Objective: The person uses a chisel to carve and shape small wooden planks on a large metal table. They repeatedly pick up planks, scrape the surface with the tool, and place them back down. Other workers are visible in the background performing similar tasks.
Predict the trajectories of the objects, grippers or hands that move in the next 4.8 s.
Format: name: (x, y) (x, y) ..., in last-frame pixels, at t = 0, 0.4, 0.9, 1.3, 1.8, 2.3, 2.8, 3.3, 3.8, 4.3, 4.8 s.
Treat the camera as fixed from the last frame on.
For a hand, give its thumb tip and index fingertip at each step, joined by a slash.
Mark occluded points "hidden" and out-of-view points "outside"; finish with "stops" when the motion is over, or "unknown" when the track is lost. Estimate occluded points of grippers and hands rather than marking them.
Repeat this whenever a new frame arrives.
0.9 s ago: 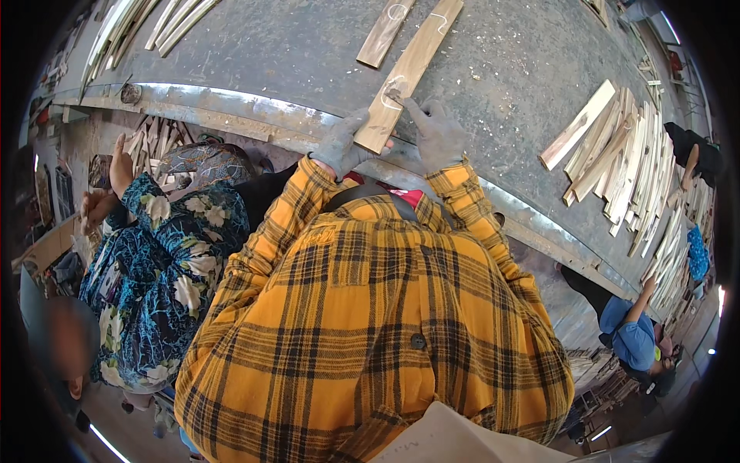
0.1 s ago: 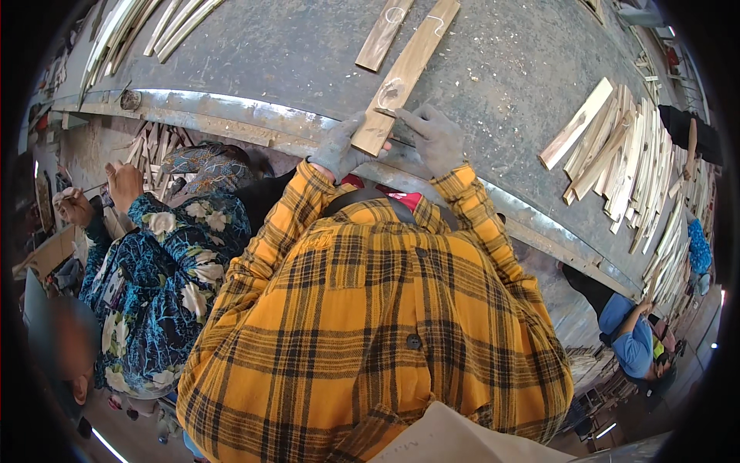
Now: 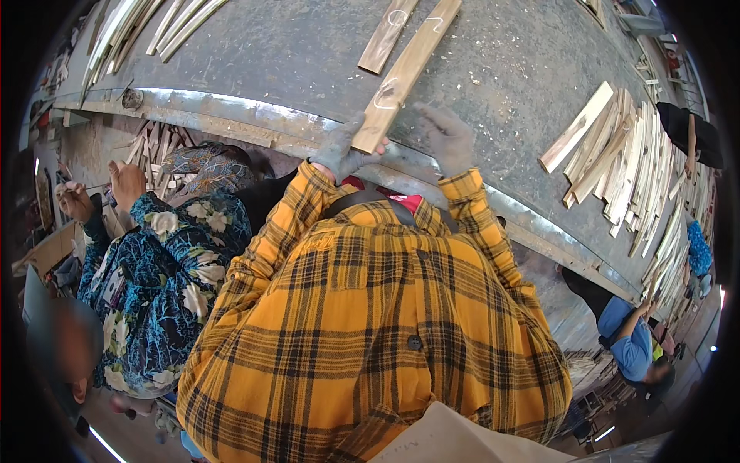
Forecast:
wide chalk-marked wooden plank: (406, 72) (392, 67) (399, 69) (387, 68) (385, 65) (426, 61) (597, 134) (582, 136) stops
narrow chalk-marked wooden plank: (392, 23) (392, 23) (392, 23) (392, 23) (392, 23) (392, 23) outside (471, 74) (492, 106) (478, 94) (467, 85)
small metal chisel: (409, 108) (416, 87) (390, 93) (394, 92) (382, 81) (428, 78) (472, 99) (512, 123) (509, 185) (532, 207) hidden
left hand: (362, 118)/(382, 123) (361, 132)/(370, 134) (360, 132)/(375, 138) (344, 117)/(369, 119) (338, 108)/(367, 111) (351, 119)/(383, 128) (391, 63)/(365, 43) (408, 132)/(398, 119) (412, 133)/(404, 104) (401, 119)/(395, 92) (391, 114)/(384, 84)
right hand: (422, 121)/(418, 108) (410, 104)/(410, 99) (401, 113)/(390, 91) (396, 110)/(390, 93) (397, 99)/(390, 83) (405, 87)/(411, 77) (595, 136)/(597, 136) (525, 141)/(524, 133) (510, 199)/(509, 202) (535, 218)/(534, 218) (553, 175)/(551, 173)

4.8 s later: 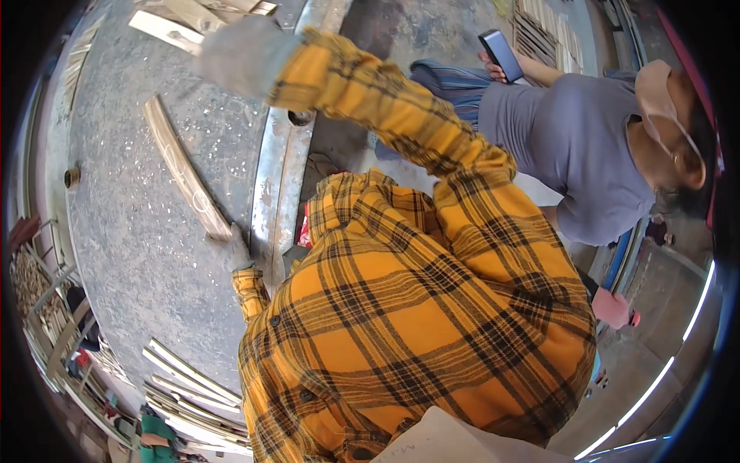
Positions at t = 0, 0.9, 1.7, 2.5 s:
narrow chalk-marked wooden plank: (182, 169) (185, 169) (178, 216) (171, 232)
small metal chisel: hidden hidden (236, 153) (206, 203)
left hand: (236, 222)/(211, 229) (236, 219)/(211, 226) (245, 251)/(220, 255) (244, 256)/(214, 261)
right hand: (232, 66)/(234, 65) (316, 109)/(318, 104) (246, 143)/(245, 142) (218, 193)/(207, 198)

